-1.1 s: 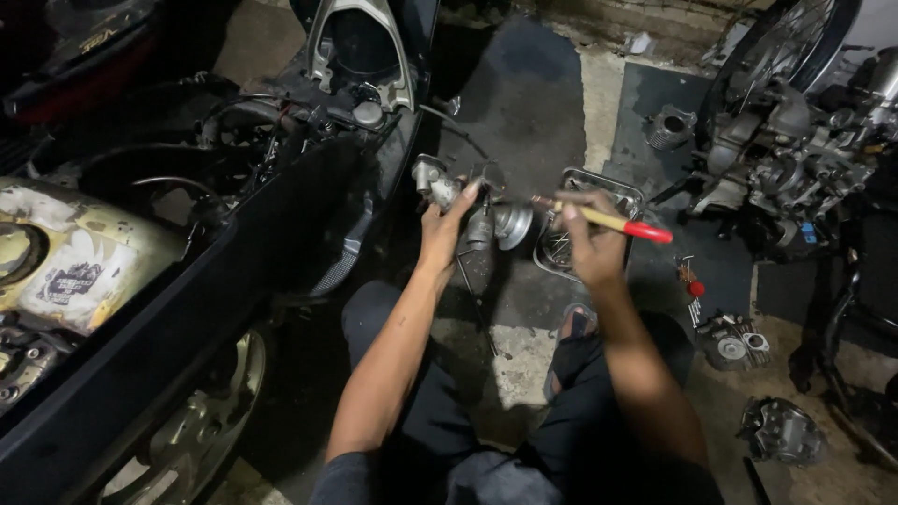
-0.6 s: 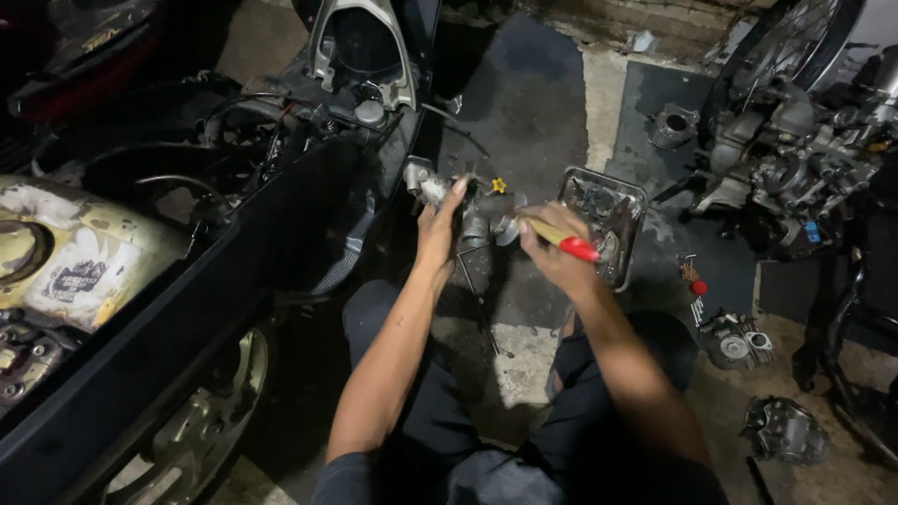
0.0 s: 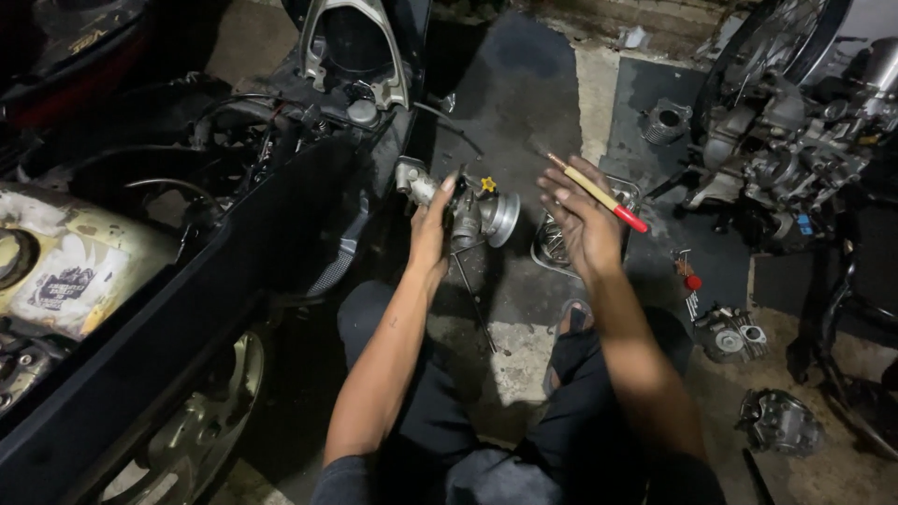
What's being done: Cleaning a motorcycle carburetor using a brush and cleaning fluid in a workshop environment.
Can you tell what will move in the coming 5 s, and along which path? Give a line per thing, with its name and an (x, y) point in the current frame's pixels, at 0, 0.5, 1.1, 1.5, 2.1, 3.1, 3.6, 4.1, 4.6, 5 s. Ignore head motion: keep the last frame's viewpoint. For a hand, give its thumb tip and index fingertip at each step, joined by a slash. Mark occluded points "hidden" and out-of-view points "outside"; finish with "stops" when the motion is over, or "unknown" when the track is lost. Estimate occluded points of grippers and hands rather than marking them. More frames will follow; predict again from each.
silver carburetor with yellow knob: (464, 209) (465, 212) (467, 213) (464, 213) (469, 210) (475, 208) (470, 209) (472, 209) (475, 210) (484, 225)
wooden brush with red tip: (592, 188) (584, 191) (583, 194) (585, 217) (545, 233) (544, 242) (566, 233) (593, 221) (603, 222) (569, 221)
left hand: (454, 178)/(447, 188) (454, 180)/(450, 188) (455, 182)/(453, 192) (456, 185)/(453, 190) (467, 183)/(454, 185) (486, 186)/(465, 186) (474, 181)/(454, 185) (482, 188)/(465, 186) (491, 193)/(472, 187) (509, 226)/(493, 213)
right hand: (563, 191)/(575, 160) (549, 206)/(571, 161) (544, 207)/(572, 163) (550, 205)/(550, 190) (515, 234)/(519, 226) (523, 236)/(523, 228) (533, 224)/(537, 217) (567, 210)/(567, 202) (576, 206)/(576, 198) (543, 209)/(545, 201)

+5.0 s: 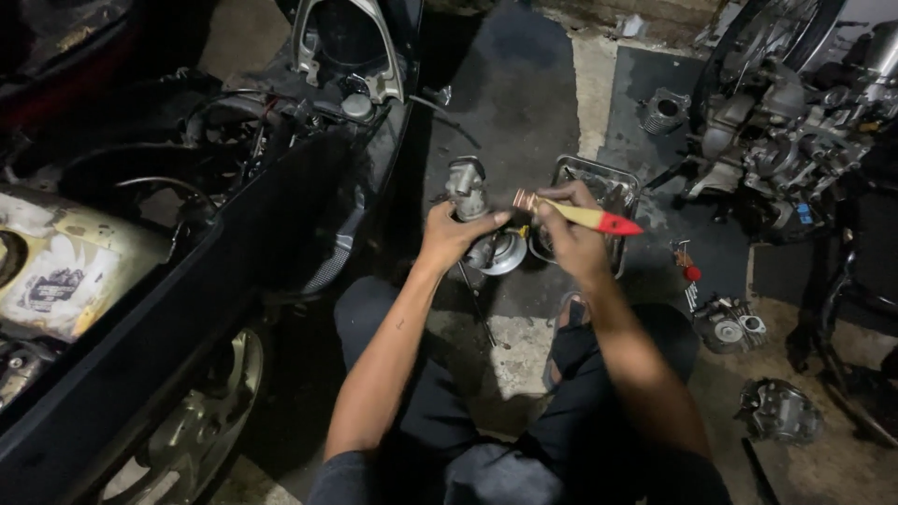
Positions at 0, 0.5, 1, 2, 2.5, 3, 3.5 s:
silver carburetor with yellow knob: (483, 219) (484, 225) (496, 222) (547, 243) (554, 250) (586, 273) (633, 295)
wooden brush with red tip: (568, 213) (606, 203) (553, 296) hidden hidden hidden (545, 258)
left hand: (508, 219)/(491, 207) (506, 222)/(485, 219) (525, 212)/(495, 220) (573, 245)/(545, 244) (576, 232)/(540, 238) (623, 250)/(574, 250) (642, 266)/(641, 260)
right hand: (541, 201)/(544, 193) (578, 191)/(578, 184) (556, 289)/(550, 282) (556, 310)/(555, 305) (569, 302)/(569, 301) (650, 285)/(647, 279) (685, 279)/(674, 271)

